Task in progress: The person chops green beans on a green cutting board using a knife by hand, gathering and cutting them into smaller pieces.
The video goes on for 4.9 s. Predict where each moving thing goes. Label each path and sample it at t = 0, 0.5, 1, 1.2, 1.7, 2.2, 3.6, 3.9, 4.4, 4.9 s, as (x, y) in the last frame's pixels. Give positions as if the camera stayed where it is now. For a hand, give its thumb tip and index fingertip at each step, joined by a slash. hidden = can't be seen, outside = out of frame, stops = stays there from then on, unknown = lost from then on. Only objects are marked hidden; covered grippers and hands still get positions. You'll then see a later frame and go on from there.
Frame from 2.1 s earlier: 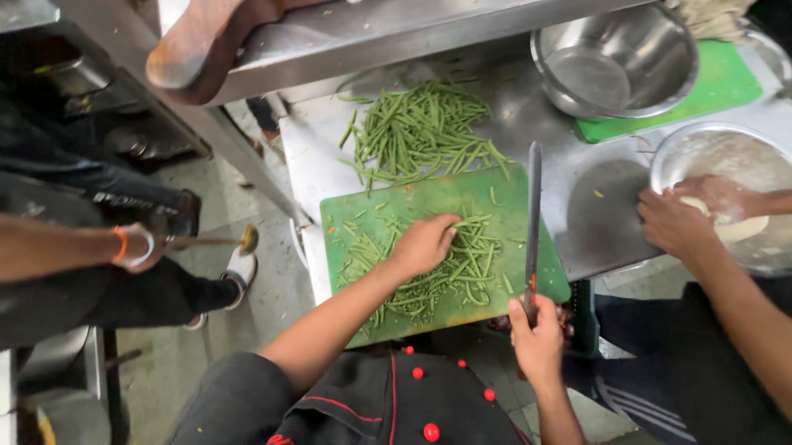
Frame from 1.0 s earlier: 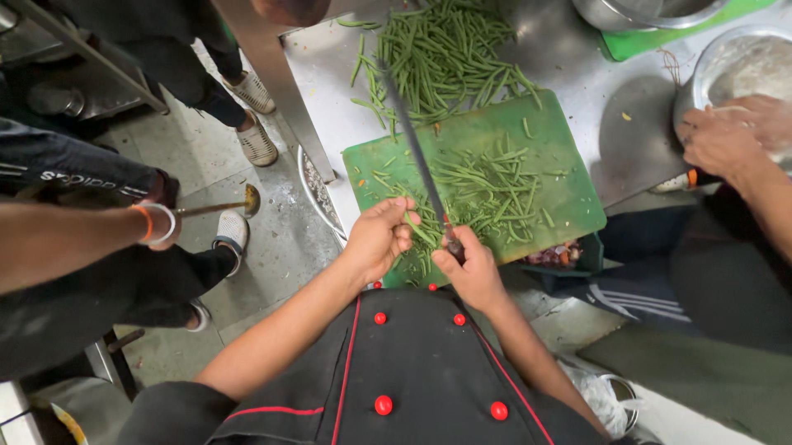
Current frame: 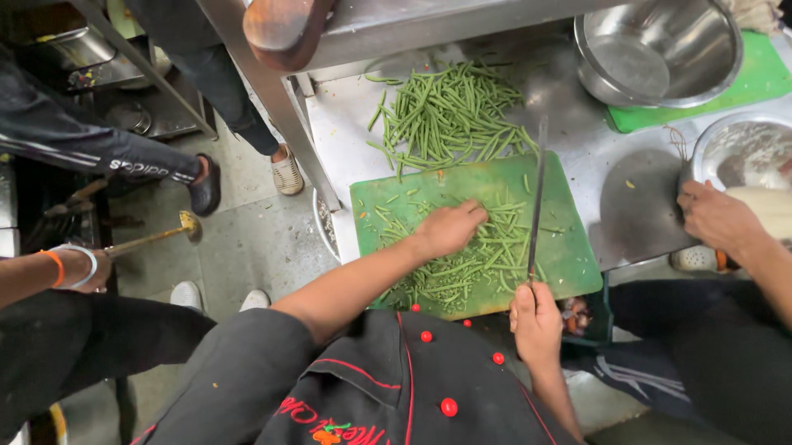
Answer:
long steel knife: (536, 229) (439, 228) (437, 238) (442, 236) (429, 207) (447, 200) (446, 232) (428, 203) (420, 225) (455, 212)
small handful of green beans: (429, 261) (429, 282) (403, 275) (407, 270) (416, 257) (402, 217) (394, 241) (413, 274) (414, 245) (421, 250)
left hand: (468, 230)/(479, 223) (430, 289)/(438, 278) (400, 283)/(407, 278) (398, 252)/(401, 258) (421, 235)/(419, 243) (418, 219)/(414, 215) (405, 230)/(414, 235) (423, 247)/(431, 248) (426, 242)/(433, 247) (412, 223)/(415, 209)
right hand: (521, 290)/(515, 298) (451, 277)/(448, 287) (444, 269)/(440, 286) (448, 275)/(440, 292) (418, 289)/(438, 281) (444, 290)/(456, 288) (442, 269)/(440, 282) (430, 275)/(434, 263) (439, 286)/(440, 286) (457, 272)/(454, 277)

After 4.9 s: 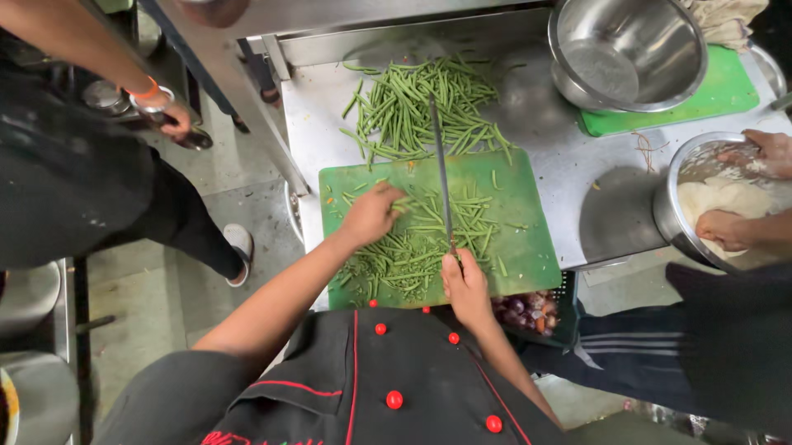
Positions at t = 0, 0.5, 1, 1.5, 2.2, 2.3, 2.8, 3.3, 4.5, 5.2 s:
long steel knife: (444, 198) (440, 215) (413, 212) (472, 218) (521, 242) (515, 228) (492, 199) (485, 196) (500, 241) (514, 262)
small handful of green beans: (411, 235) (420, 240) (416, 260) (436, 241) (468, 211) (458, 210) (436, 222) (438, 237) hidden hidden
left hand: (402, 209)/(405, 195) (426, 250)/(422, 248) (423, 247)/(426, 244) (490, 197)/(480, 189) (483, 173)/(481, 194) (472, 175)/(470, 197) (448, 174)/(452, 193) (454, 189)/(463, 207) (459, 74)/(439, 50) (437, 211)/(442, 207)
right hand: (446, 257)/(443, 262) (446, 249)/(437, 266) (419, 274)/(423, 268) (449, 275)/(445, 279) (477, 295)/(464, 297) (470, 291)/(461, 291) (475, 277)/(464, 269) (440, 263)/(454, 259) (467, 314)/(463, 314) (481, 320)/(470, 319)

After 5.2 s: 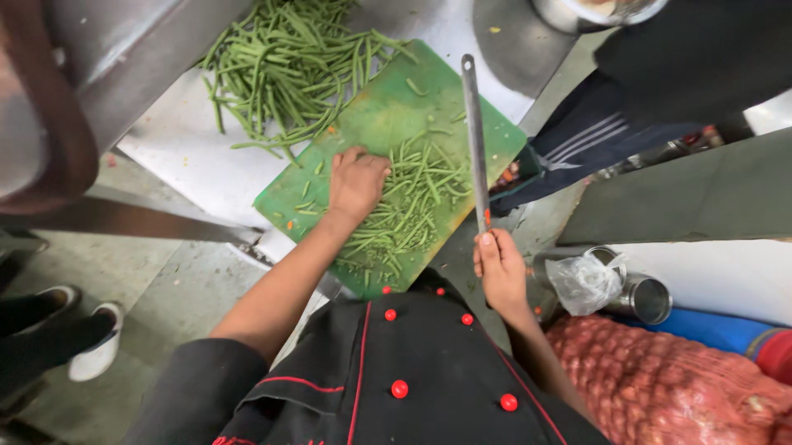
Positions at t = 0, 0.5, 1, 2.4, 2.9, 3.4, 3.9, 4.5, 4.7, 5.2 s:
long steel knife: (479, 171) (393, 172) (388, 182) (410, 164) (398, 151) (343, 187) (388, 157) (426, 173) (424, 165) (407, 141)
small handful of green beans: hidden (407, 247) (406, 246) (376, 236) (387, 233) hidden hidden hidden hidden (400, 235)
left hand: (385, 173)/(387, 166) (404, 253)/(408, 241) (404, 252)/(407, 240) (387, 236)/(382, 228) (391, 241)/(388, 227) (367, 235)/(365, 222) (333, 224)/(333, 207) (303, 203)/(300, 183) (311, 207)/(315, 187) (394, 242)/(404, 226)
right hand: (486, 238)/(476, 243) (422, 238)/(422, 248) (418, 251)/(425, 247) (424, 233)/(426, 240) (417, 222)/(433, 217) (389, 243)/(396, 242) (385, 196)/(391, 187) (404, 242)/(411, 237) (405, 239)/(411, 233) (413, 241)/(425, 229)

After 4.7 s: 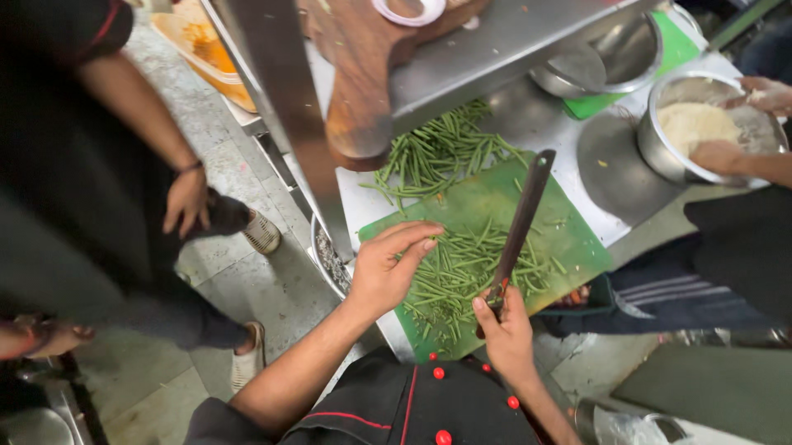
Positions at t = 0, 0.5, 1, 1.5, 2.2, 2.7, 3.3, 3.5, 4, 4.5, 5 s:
long steel knife: (515, 245) (511, 220) (476, 234) (465, 239) (468, 230) (422, 284) (483, 234) (457, 252) (421, 275) (429, 258) (407, 305)
small handful of green beans: hidden (485, 294) (489, 299) (473, 292) (455, 284) (464, 291) (477, 300) (479, 312) (478, 313) (478, 313) (467, 296)
left hand: (430, 244)/(438, 230) (478, 298)/(491, 287) (476, 301)/(486, 291) (460, 295)/(456, 282) (455, 283)/(460, 273) (451, 272)/(457, 264) (479, 311)/(487, 290) (481, 314)/(490, 305) (474, 307)/(490, 292) (472, 311)/(486, 297) (465, 296)/(471, 284)
right hand: (477, 302)/(484, 300) (489, 305)/(501, 299) (489, 305)/(490, 306) (490, 307)/(506, 302) (480, 306)/(494, 296) (465, 324)/(483, 314) (492, 314)/(506, 307) (486, 322)/(507, 306) (474, 323)/(496, 318) (473, 324)/(502, 303) (467, 339)/(485, 319)

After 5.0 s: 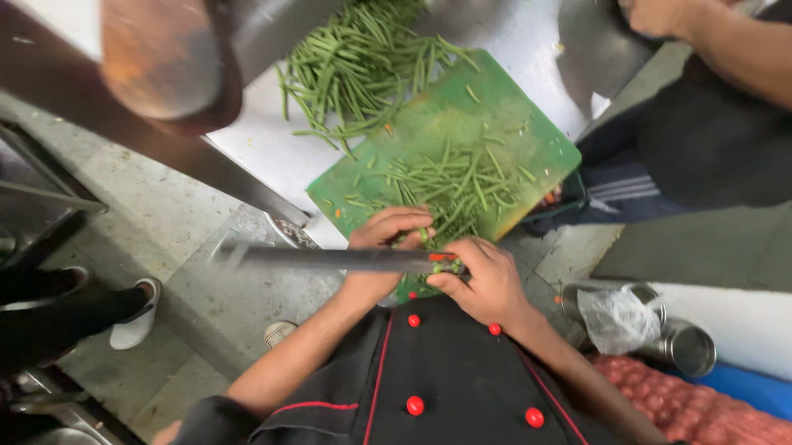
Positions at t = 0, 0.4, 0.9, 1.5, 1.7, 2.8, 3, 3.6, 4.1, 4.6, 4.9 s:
long steel knife: (361, 261) (466, 174) (478, 171) (446, 178) (425, 191) (389, 162) (401, 167) (473, 171) (482, 175) (469, 131) (411, 134)
small handful of green beans: (423, 235) hidden hidden hidden hidden hidden hidden (394, 127) (399, 120) (446, 153) (452, 207)
left hand: (422, 235)/(425, 221) (378, 203)/(376, 195) (447, 164)/(427, 157) (417, 204)/(416, 197) (409, 224)/(408, 210) unknown
right hand: (431, 280)/(447, 254) (474, 205)/(463, 228) (463, 226)/(467, 216) (452, 205)/(449, 220) (434, 206)/(437, 227) (351, 178)/(358, 193) (354, 173)/(360, 187) (477, 229)/(470, 243) (492, 234)/(478, 254) (467, 215)/(486, 200) (438, 216)/(468, 191)

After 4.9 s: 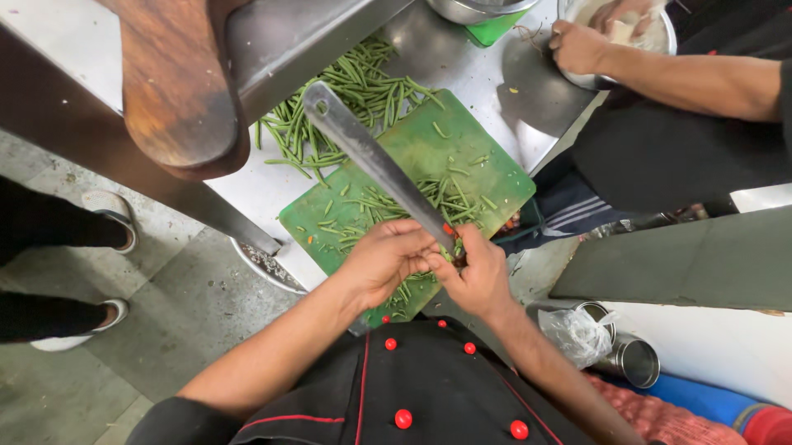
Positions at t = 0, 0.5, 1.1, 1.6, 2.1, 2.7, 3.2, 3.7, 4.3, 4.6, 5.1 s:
long steel knife: (396, 183) (363, 270) (486, 206) (501, 233) (472, 189) (437, 224) (386, 219) (437, 225) (437, 232) (425, 226) (426, 244)
small handful of green beans: (436, 251) (408, 202) (406, 193) hidden hidden hidden (412, 274) (412, 273) (411, 273) (408, 279) hidden
left hand: (430, 232)/(442, 236) (405, 200)/(420, 209) (415, 201)/(417, 203) (407, 212)/(395, 207) (419, 227)/(425, 210) (396, 242)/(392, 233) (409, 257)/(411, 262) (403, 193)/(403, 186) (415, 279)/(412, 276) (414, 287)/(411, 287) (384, 245)/(387, 249)
right hand: (424, 260)/(450, 235) (416, 300)/(435, 280) (473, 278)/(466, 281) (485, 295)/(477, 301) (464, 247)/(458, 255) (436, 263)/(436, 283) (417, 282)/(426, 273) (443, 280)/(444, 276) (444, 261)/(434, 274) (439, 264)/(427, 275) (434, 278)/(429, 283)

